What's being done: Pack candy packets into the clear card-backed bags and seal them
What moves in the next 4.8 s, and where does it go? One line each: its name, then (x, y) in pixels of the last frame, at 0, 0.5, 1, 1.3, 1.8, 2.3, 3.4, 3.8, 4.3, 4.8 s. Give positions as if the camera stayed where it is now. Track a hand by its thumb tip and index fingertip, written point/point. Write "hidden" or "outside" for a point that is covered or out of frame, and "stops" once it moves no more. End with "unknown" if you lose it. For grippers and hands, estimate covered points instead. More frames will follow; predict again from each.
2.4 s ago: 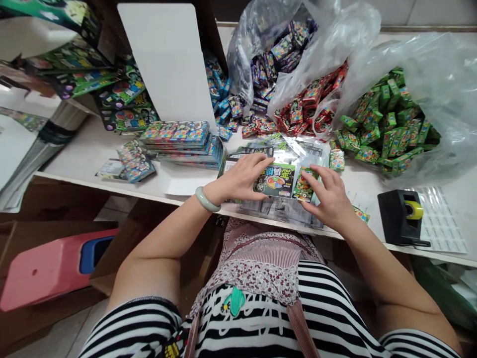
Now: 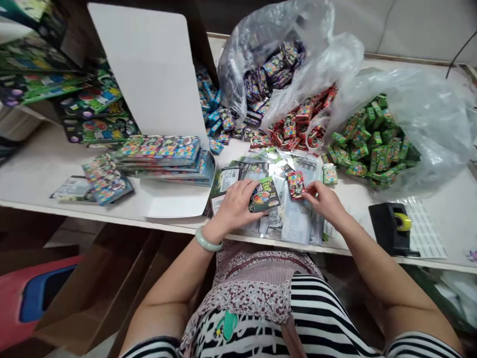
clear bag with black and green card: (259, 196) (260, 199) (266, 200) (267, 204) (268, 201) (271, 200) (227, 189) (266, 197) (270, 199) (270, 199)
red candy packet: (296, 185) (305, 182) (299, 193) (297, 204) (292, 199) hidden hidden hidden hidden hidden
purple candy packet: hidden hidden hidden hidden hidden hidden (249, 139) (299, 188) (303, 193) (288, 195)
left hand: (264, 211)/(260, 182) (266, 216)/(263, 187) (270, 218)/(270, 188) (272, 222)/(273, 192) (273, 219)/(272, 188) (277, 219)/(272, 186) (245, 211)/(219, 172) (270, 214)/(264, 190) (274, 220)/(271, 186) (277, 220)/(272, 185)
right hand: (303, 192)/(308, 189) (303, 196)/(302, 172) (303, 206)/(298, 179) (302, 216)/(291, 195) (294, 215)/(290, 187) (288, 197)/(282, 183) (250, 144)/(249, 134) (312, 191)/(299, 187) (303, 206)/(300, 185) (289, 212)/(287, 184)

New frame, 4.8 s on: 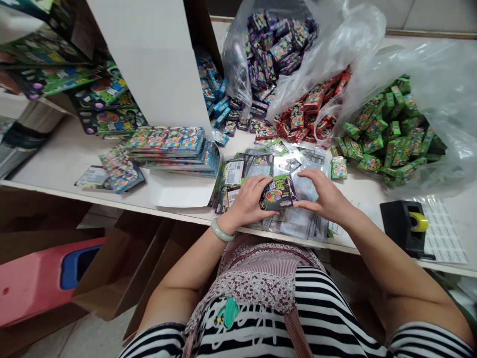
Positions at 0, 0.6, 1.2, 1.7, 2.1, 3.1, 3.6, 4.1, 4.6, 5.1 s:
clear bag with black and green card: (274, 193) (243, 191) (238, 184) (266, 188) (271, 196) (285, 228) (276, 238) stops
blue candy packet: (221, 138) (221, 137) (256, 140) (308, 185) (322, 181) (289, 197) (277, 209) (278, 212) (275, 215) (274, 214)
left hand: (280, 214)/(276, 179) (257, 220)/(240, 172) (252, 207)/(236, 167) (271, 209)/(265, 173) (273, 215)/(272, 180) (276, 215)/(266, 189) (266, 222)/(266, 207) (271, 214)/(267, 213) (272, 215)/(266, 219) (272, 221)/(272, 206)
right hand: (292, 207)/(291, 178) (222, 138)/(221, 136) (262, 139)/(260, 132) (312, 175)/(309, 164) (315, 197)/(315, 178) (299, 203)/(305, 179) (293, 213)/(288, 211) (285, 215)/(290, 212) (285, 214)/(287, 217) (290, 220)/(290, 219)

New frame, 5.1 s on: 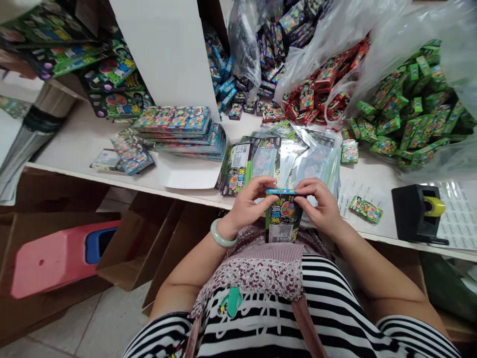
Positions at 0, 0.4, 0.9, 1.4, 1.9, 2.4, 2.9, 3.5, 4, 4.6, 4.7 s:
clear bag with black and green card: (282, 215) (288, 211) (287, 211) (291, 213) (282, 213) (284, 212) (155, 102) (166, 111) stops
left hand: (278, 198)/(279, 184) (278, 190)/(279, 188) (280, 187)/(280, 185) (288, 189)/(285, 191) (288, 192)/(280, 189) (285, 207)/(282, 190) (154, 114)/(155, 99) (235, 174)/(234, 153) (261, 190)/(257, 173) (260, 187)/(238, 163) (252, 173)/(240, 156)
right hand: (297, 198)/(297, 196) (310, 199)/(302, 186) (368, 187)/(370, 189) (314, 187)/(319, 190) (280, 184)/(289, 184) (283, 185)/(289, 185) (284, 180)/(282, 180) (265, 158)/(261, 152) (245, 164)/(247, 152) (254, 151)/(259, 150) (254, 150)/(264, 151)

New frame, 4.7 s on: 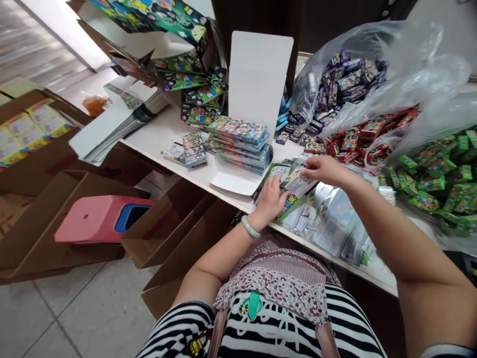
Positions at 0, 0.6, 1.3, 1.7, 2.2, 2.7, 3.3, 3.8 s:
clear bag with black and green card: (294, 189) (317, 192) (307, 212) (318, 234) (321, 239) (318, 241) stops
left hand: (289, 192)/(283, 176) (304, 192)/(311, 185) (303, 195)/(298, 182) (311, 220)/(307, 189) (311, 228)/(315, 202) (312, 216)/(314, 209) (314, 210)/(313, 210) (322, 214)/(318, 209)
right hand: (298, 174)/(306, 177) (324, 183)/(319, 187) (316, 221)/(313, 218) (330, 249)/(335, 222) (348, 231)/(350, 214) (343, 224)/(341, 227) (342, 218)/(344, 212) (335, 215)/(339, 217)

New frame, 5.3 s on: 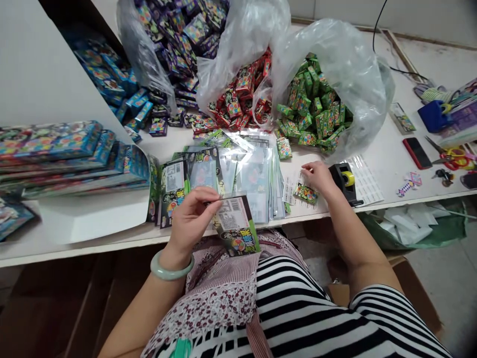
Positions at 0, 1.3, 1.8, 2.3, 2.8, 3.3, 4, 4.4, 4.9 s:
clear bag with black and green card: (236, 226) (230, 231) (235, 228) (213, 186) (205, 182) (203, 187) (215, 187) (216, 197) (215, 199)
green candy packet: (284, 148) (284, 148) (284, 148) (284, 148) (247, 183) (238, 190) (253, 171) (248, 192) hidden
left hand: (221, 202)/(216, 202) (222, 206)/(218, 205) (229, 204)/(224, 197) (175, 182)/(164, 177) (225, 193)/(234, 190) (236, 199)/(233, 193) (221, 206)/(221, 168) (222, 215)/(219, 177) (225, 217)/(217, 178)
right hand: (303, 171)/(302, 170) (220, 199)/(229, 200) (220, 199)/(222, 195) (285, 152)/(290, 151) (260, 180)/(253, 179) (242, 203)/(235, 171) (253, 186)/(250, 158) (254, 207)/(236, 184) (240, 205)/(229, 185)

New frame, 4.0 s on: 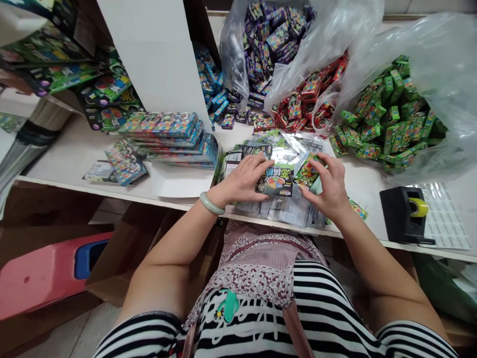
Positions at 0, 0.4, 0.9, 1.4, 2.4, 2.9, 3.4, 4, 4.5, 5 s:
clear bag with black and green card: (268, 179) (266, 189) (268, 190) (243, 175) (251, 187) (258, 190) (262, 197) (260, 190) (235, 174) (224, 172)
green candy packet: (308, 172) (298, 191) hidden hidden hidden hidden hidden hidden hidden hidden
red candy packet: hidden hidden hidden (293, 108) (295, 177) (292, 183) (293, 197) hidden hidden hidden
left hand: (267, 197)/(275, 164) (266, 206)/(272, 172) (269, 208)/(271, 171) (253, 197)/(243, 156) (256, 204)/(251, 172) (262, 209)/(260, 175) (263, 215)/(264, 182) (264, 209)/(260, 175) (251, 200)/(236, 161) (244, 197)/(227, 160)
right hand: (302, 187)/(308, 159) (298, 206)/(288, 181) (287, 201)/(281, 180) (290, 108)/(296, 105) (295, 188)/(300, 162) (296, 197)/(287, 176) (296, 210)/(286, 189) (278, 203)/(277, 186) unknown

